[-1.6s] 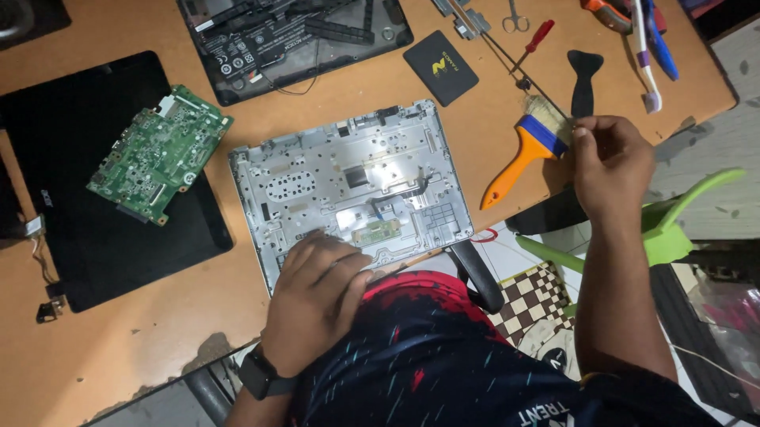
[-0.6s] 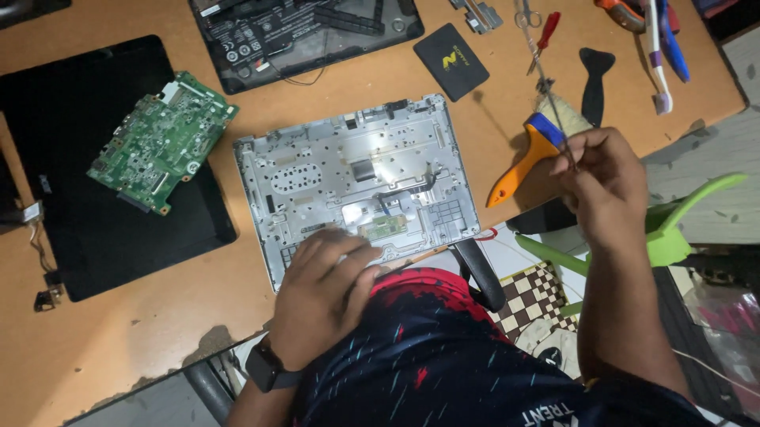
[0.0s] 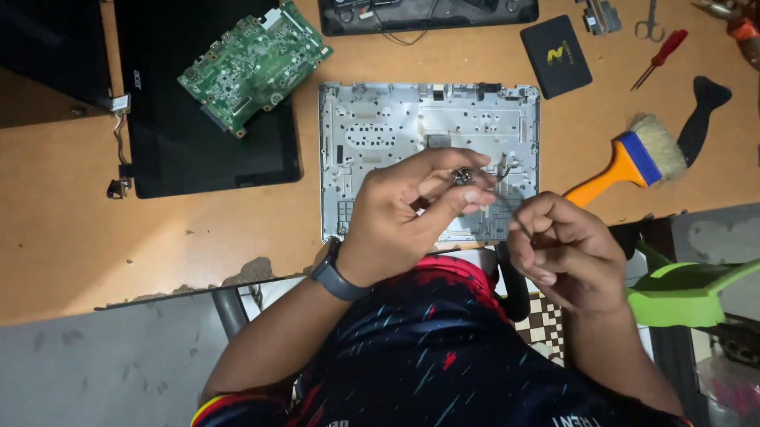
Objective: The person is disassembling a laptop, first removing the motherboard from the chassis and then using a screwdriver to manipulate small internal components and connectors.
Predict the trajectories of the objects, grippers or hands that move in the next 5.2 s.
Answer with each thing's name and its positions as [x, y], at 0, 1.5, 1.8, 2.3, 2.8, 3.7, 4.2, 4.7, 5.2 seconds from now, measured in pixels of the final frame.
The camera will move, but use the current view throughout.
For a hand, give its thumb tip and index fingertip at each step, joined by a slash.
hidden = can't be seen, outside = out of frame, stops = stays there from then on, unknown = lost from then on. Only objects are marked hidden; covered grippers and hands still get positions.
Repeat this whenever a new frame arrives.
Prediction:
long red-handled screwdriver: [518, 221] [471, 197] [522, 199] [447, 167] [456, 153] [453, 150] [470, 140] [606, 130] [583, 138]
small magnet covered with screws: [462, 177] [439, 185] [443, 194] [446, 192] [449, 191] [441, 177] [441, 177] [394, 148] [451, 112]
left hand: [476, 194]/[485, 167] [454, 190]/[457, 190] [452, 198]/[457, 194] [444, 197]/[450, 180] [446, 200]/[455, 176] [444, 188]/[448, 157] [448, 187]/[443, 169] [396, 155]/[397, 144] [425, 111]/[449, 113]
right hand: [534, 255]/[516, 228] [504, 230]/[489, 223] [511, 222]/[515, 218] [457, 191]/[463, 191] [457, 186]/[466, 191] [454, 175]/[455, 178] [462, 166]/[460, 178] [587, 149]/[588, 164] [569, 161]/[572, 169]

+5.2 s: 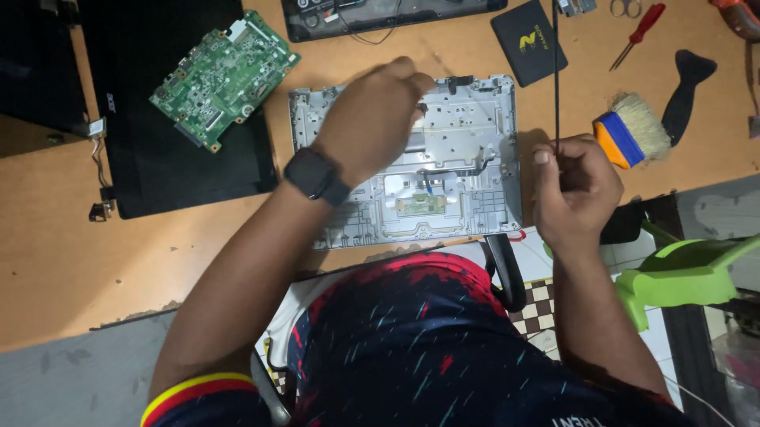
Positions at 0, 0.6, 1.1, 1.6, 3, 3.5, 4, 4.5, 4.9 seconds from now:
long red-handled screwdriver: [557, 125] [454, 222] [484, 222] [586, 259] [551, 273] [544, 244] [550, 232] [556, 220] [562, 215]
left hand: [396, 109]/[420, 109] [425, 294]/[431, 272] [357, 229]/[359, 226] [395, 238]/[392, 228] [404, 245]/[398, 234] [408, 242]/[403, 228] [403, 236]/[398, 218] [387, 225]/[398, 224] [393, 224]/[399, 228]
right hand: [545, 149]/[548, 158] [435, 275]/[434, 285] [503, 250]/[487, 219] [685, 257]/[664, 238] [537, 275]/[535, 265] [485, 239]/[492, 231] [499, 227]/[499, 220] [500, 220]/[500, 217] [505, 214]/[507, 213]

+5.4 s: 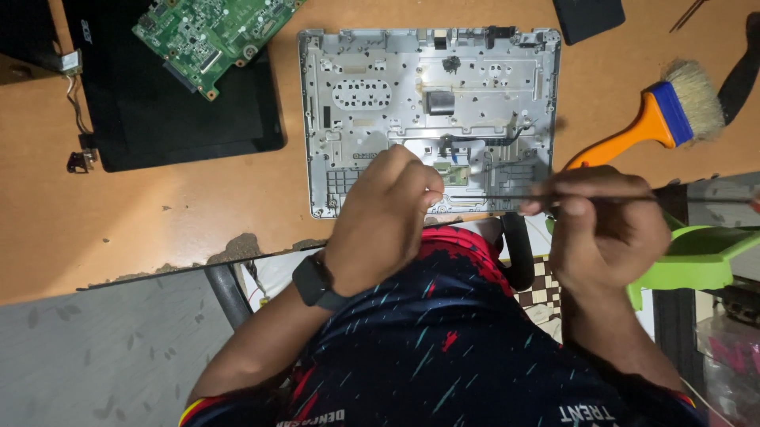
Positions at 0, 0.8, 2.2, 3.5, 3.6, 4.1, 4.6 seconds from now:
long red-handled screwdriver: [623, 198] [606, 269] [612, 218] [480, 305] [486, 300] [534, 290] [532, 298]
left hand: [416, 189]/[427, 199] [427, 185]/[434, 187] [427, 173]/[445, 170] [398, 184]/[466, 128] [402, 192]/[471, 133] [476, 218]/[478, 213] [451, 196]/[453, 196]
right hand: [570, 200]/[562, 189] [571, 255]/[574, 247] [521, 201]/[526, 191] [436, 228]/[435, 207] [444, 220]/[443, 203] [484, 204]/[477, 204] [494, 208]/[479, 195]

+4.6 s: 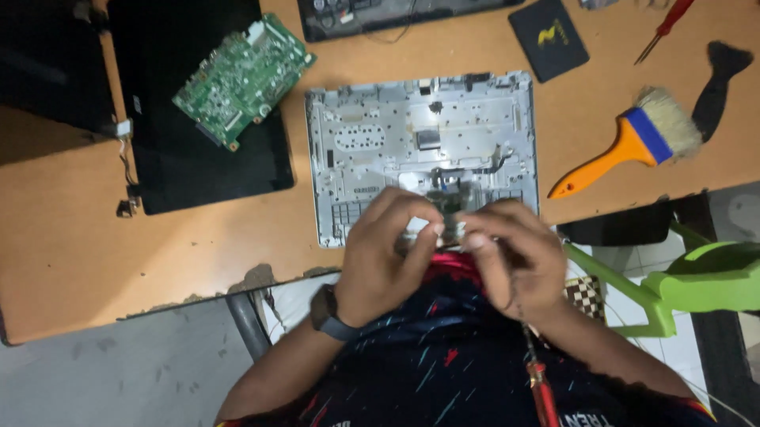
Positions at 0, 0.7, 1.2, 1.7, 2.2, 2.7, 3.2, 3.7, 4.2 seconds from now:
long red-handled screwdriver: [519, 311] [626, 297] [610, 284] [582, 228] [572, 224] [574, 235] [531, 258] [512, 248] [506, 238]
left hand: [435, 220]/[438, 220] [416, 230]/[428, 235] [427, 224]/[434, 227] [410, 234]/[441, 224] [412, 236]/[442, 215] [418, 235]/[441, 217] [425, 240]/[434, 229] [452, 245]/[438, 237] [451, 252]/[460, 234]
right hand: [478, 229]/[464, 218] [549, 226]/[532, 221] [528, 262]/[512, 237] [487, 235]/[473, 226] [486, 231]/[471, 226] [474, 234]/[458, 229] [431, 263]/[435, 236] [418, 258]/[443, 237] [448, 259]/[456, 235]

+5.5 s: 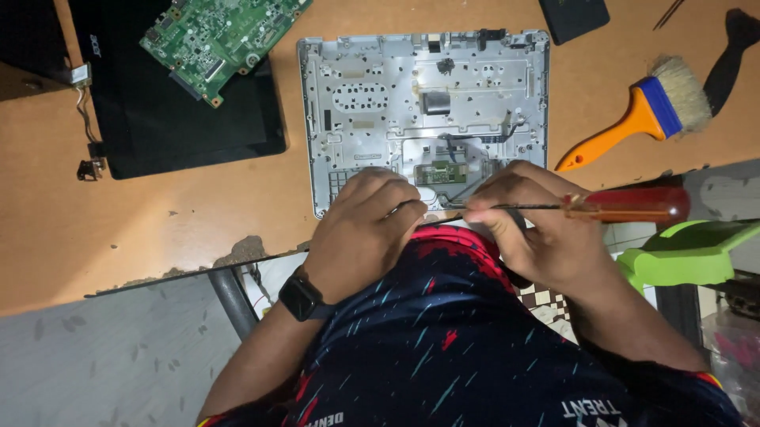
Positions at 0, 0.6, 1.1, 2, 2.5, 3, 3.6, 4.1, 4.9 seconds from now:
long red-handled screwdriver: [560, 206] [634, 148] [648, 144] [611, 208] [617, 208] [620, 212] [554, 73] [521, 60] [512, 75]
small magnet covered with screws: [445, 65] [445, 65] [445, 65] [450, 62] [450, 57] [491, 80] [447, 37] [434, 48] [440, 58]
left hand: [418, 216]/[420, 208] [417, 215]/[420, 201] [419, 214]/[419, 200] [441, 74]/[445, 45] [453, 66]/[461, 57] [482, 84]/[500, 65] [440, 56]/[432, 24] [428, 61]/[434, 39] [436, 65]/[433, 49]
right hand: [470, 213]/[471, 210] [561, 156]/[569, 153] [594, 132]/[591, 131] [578, 149]/[564, 138] [582, 151]/[564, 140] [594, 150]/[576, 134] [477, 32]/[469, 19] [464, 46]/[466, 37] [452, 65]/[452, 47]

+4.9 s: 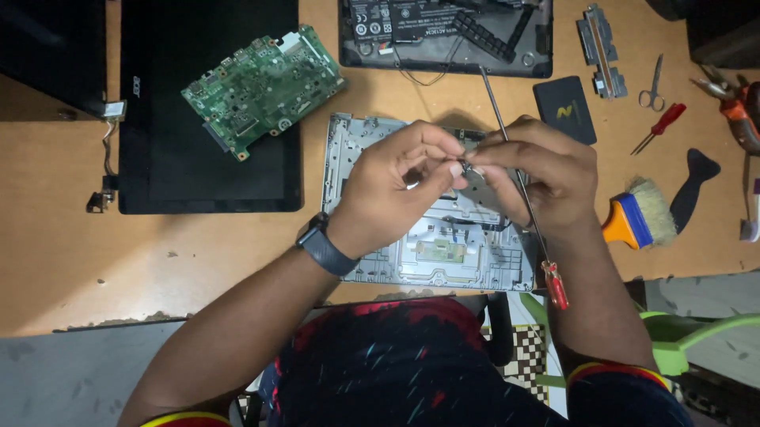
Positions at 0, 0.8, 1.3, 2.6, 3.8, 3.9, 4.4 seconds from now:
long red-handled screwdriver: [522, 190] [550, 181] [535, 191] [655, 164] [622, 150] [619, 148] [615, 146]
left hand: [458, 170]/[458, 157] [469, 163]/[464, 160] [469, 162]/[477, 146] [460, 160]/[454, 154] stops
right hand: [471, 170]/[473, 156] [513, 128]/[512, 130] [493, 150]/[487, 161] [575, 167]/[534, 158] [550, 163]/[515, 149] [549, 160]/[517, 146] [525, 163]/[512, 145]

